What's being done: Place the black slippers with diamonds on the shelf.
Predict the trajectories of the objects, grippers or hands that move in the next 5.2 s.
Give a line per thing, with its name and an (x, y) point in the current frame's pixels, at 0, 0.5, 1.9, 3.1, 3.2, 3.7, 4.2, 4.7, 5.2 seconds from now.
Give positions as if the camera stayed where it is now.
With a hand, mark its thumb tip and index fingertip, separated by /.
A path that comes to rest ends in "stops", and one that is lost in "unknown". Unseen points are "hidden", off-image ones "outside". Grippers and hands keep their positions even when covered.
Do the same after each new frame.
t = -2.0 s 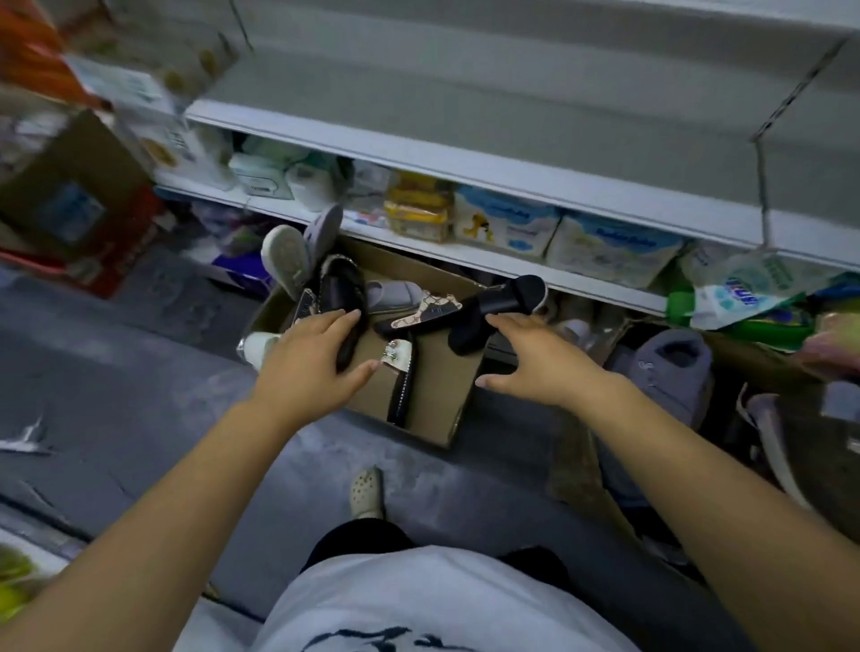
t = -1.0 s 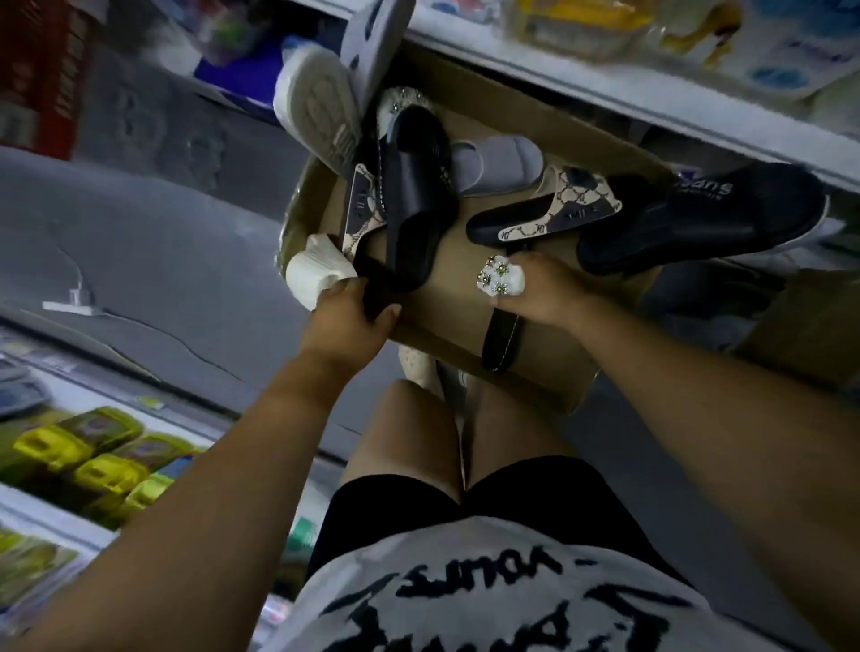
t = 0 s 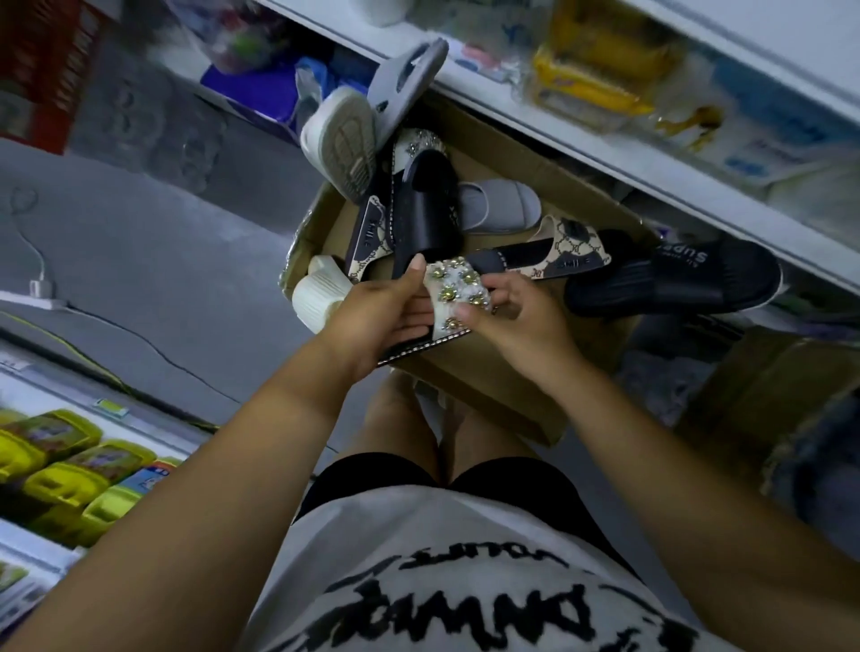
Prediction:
black slipper with jeweled white strap: (437, 307) (312, 292) (330, 260) (366, 295) (370, 304) (381, 315) (384, 316) (398, 327) (404, 336)
black slipper with jeweled white strap: (415, 147) (415, 147) (413, 177) (492, 328) (492, 329) (518, 362) (506, 363) (478, 357) (484, 364)
black Super slipper: (427, 215) (417, 229) (501, 312) stops
left hand: (426, 264)/(433, 293) (323, 254)/(330, 274) (327, 225)/(326, 259) (378, 301)/(348, 316) (387, 314)/(359, 329) (396, 341)/(386, 336) (407, 343)/(401, 343) (423, 358)/(419, 357) (424, 366)/(421, 367)
right hand: (456, 310)/(473, 285) (427, 217)/(429, 249) (425, 155)/(426, 156) (457, 364)/(476, 355) (470, 379)/(486, 369) (480, 390)/(534, 358) (496, 395)/(539, 335) (497, 399)/(511, 363) (486, 401)/(510, 372)

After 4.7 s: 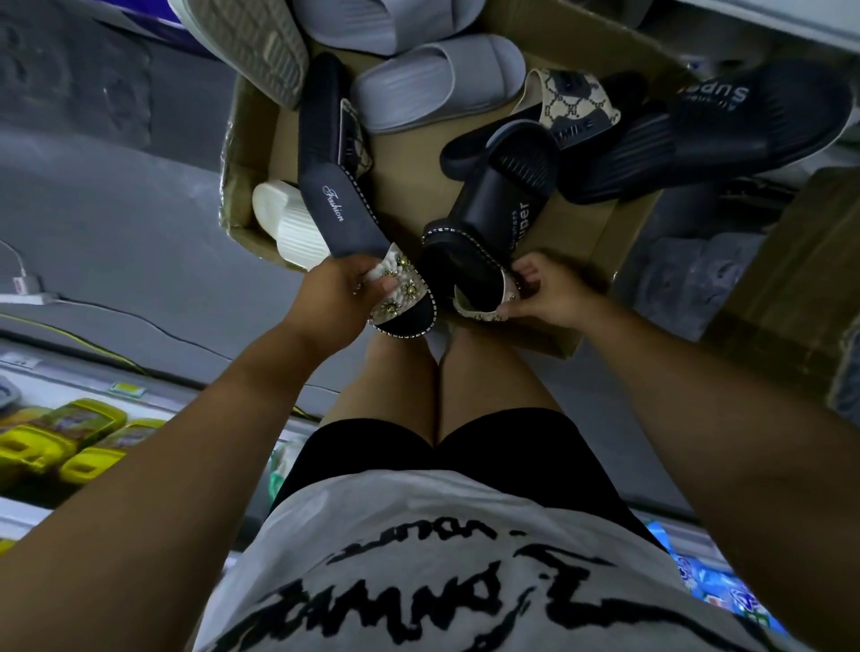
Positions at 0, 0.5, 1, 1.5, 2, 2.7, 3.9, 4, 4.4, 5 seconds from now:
black slipper with jeweled white strap: (368, 250) (377, 265) (330, 362) outside hidden hidden hidden hidden hidden hidden
black slipper with jeweled white strap: (470, 270) (476, 278) (509, 352) outside outside hidden hidden hidden hidden hidden
left hand: (391, 278)/(388, 278) (392, 287)/(391, 289) (354, 336)/(345, 345) outside unknown
right hand: (498, 314)/(511, 271) (482, 318)/(508, 280) (519, 362)/(543, 346) outside outside unknown

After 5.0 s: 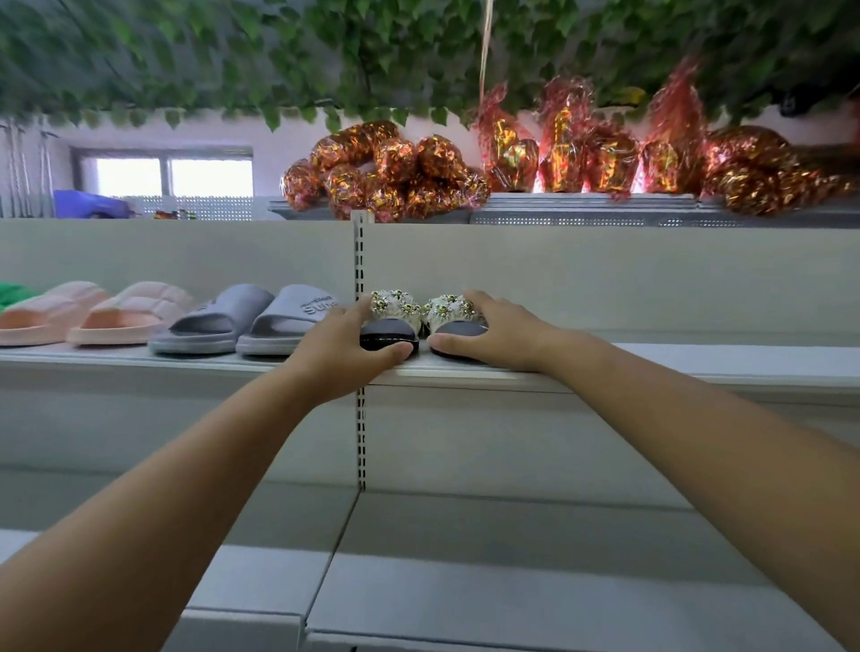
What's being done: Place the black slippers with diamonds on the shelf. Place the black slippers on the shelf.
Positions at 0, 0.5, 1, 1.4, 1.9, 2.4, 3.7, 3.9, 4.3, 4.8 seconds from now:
black slipper with jeweled white strap: (390, 320) (385, 317) (359, 331) (359, 331) hidden hidden hidden hidden hidden hidden
black slipper with jeweled white strap: (454, 324) (448, 321) (438, 334) (438, 334) hidden hidden hidden hidden hidden hidden
left hand: (410, 344)/(373, 294) (405, 344)/(375, 317) (345, 405)/(333, 332) outside/(227, 527) unknown
right hand: (430, 337)/(462, 293) (418, 338)/(458, 291) (444, 436)/(458, 326) outside/(405, 511) outside unknown

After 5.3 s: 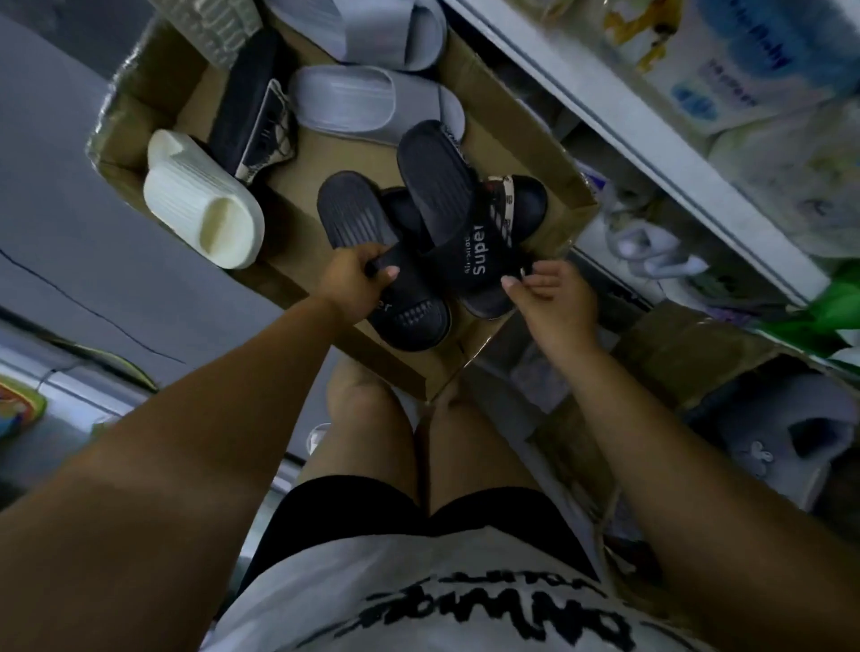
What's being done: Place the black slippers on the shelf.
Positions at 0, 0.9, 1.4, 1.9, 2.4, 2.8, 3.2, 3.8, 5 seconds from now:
black Super slipper: (383, 261) (357, 263) (314, 255) (348, 441) outside outside outside outside hidden
black Super slipper: (460, 219) (451, 235) (533, 225) (576, 490) outside outside outside outside hidden
left hand: (393, 267)/(393, 254) (374, 290)/(355, 299) (354, 313)/(308, 334) (337, 511)/(294, 452) outside outside outside outside unknown
right hand: (503, 281)/(528, 267) (428, 281)/(467, 239) (501, 308)/(549, 241) (545, 540)/(636, 463) outside outside outside outside unknown

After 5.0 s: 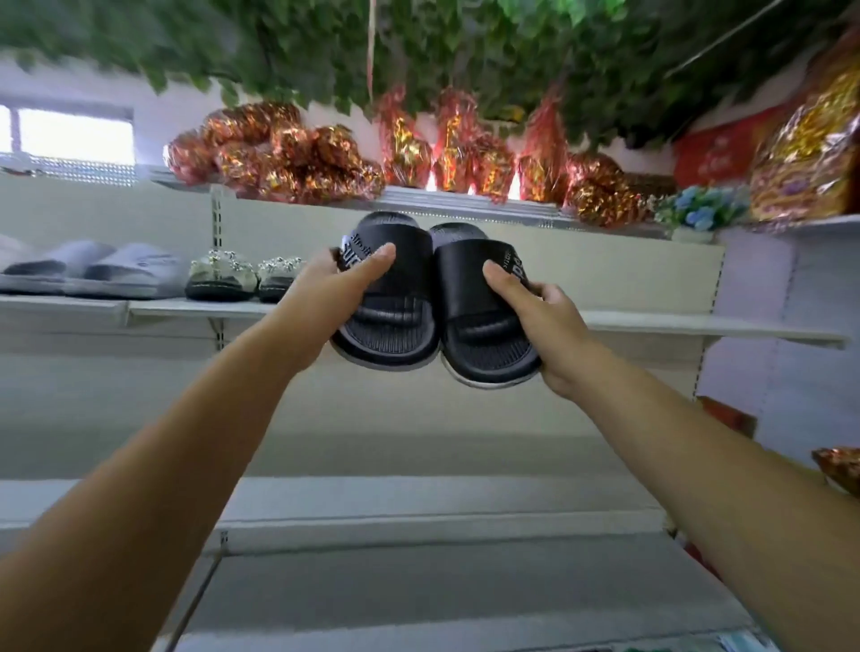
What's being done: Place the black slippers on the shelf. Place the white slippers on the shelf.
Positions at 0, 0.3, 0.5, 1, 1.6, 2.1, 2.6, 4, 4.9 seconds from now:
black Super slipper: (387, 289) (378, 275) (385, 282) (384, 283) (367, 284) (370, 282) (381, 283) hidden hidden
black Super slipper: (480, 304) (457, 280) (450, 285) (447, 288) (432, 287) (439, 285) (457, 289) hidden hidden
left hand: (402, 244)/(386, 266) (395, 248)/(380, 266) (397, 262)/(377, 273) (395, 306)/(386, 287) (375, 301)/(359, 294) (376, 296)/(351, 280) (393, 365)/(373, 295) unknown
right hand: (484, 268)/(502, 288) (448, 249)/(461, 274) (442, 256)/(461, 280) (435, 284)/(449, 289) (430, 296)/(444, 297) (439, 314)/(457, 296) (501, 368)/(507, 303) outside outside

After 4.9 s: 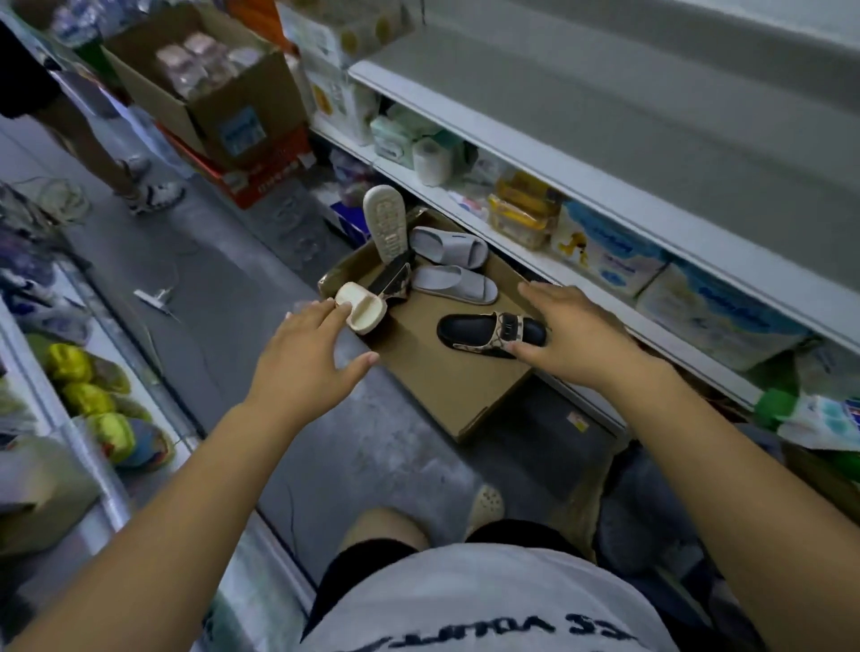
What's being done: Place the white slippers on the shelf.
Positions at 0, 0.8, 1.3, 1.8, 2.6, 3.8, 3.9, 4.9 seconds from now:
white ribbed slipper: (360, 307) (353, 290) (365, 316) (363, 306) (377, 251) (534, 313) (566, 350) outside
white ribbed slipper: (386, 222) (386, 222) (381, 218) (403, 241) (433, 236) (620, 386) (659, 450) outside
left hand: (377, 351)/(350, 299) (337, 258)/(327, 256) (353, 281)/(346, 291) (352, 272)/(337, 275) (367, 217)/(365, 229) (490, 292)/(517, 252) (523, 329)/(554, 291) outside
right hand: (508, 344)/(520, 284) (382, 241)/(403, 225) (363, 165)/(382, 197) (392, 214)/(404, 224) (428, 240)/(433, 242) (530, 434)/(619, 456) (562, 499)/(657, 534) unknown

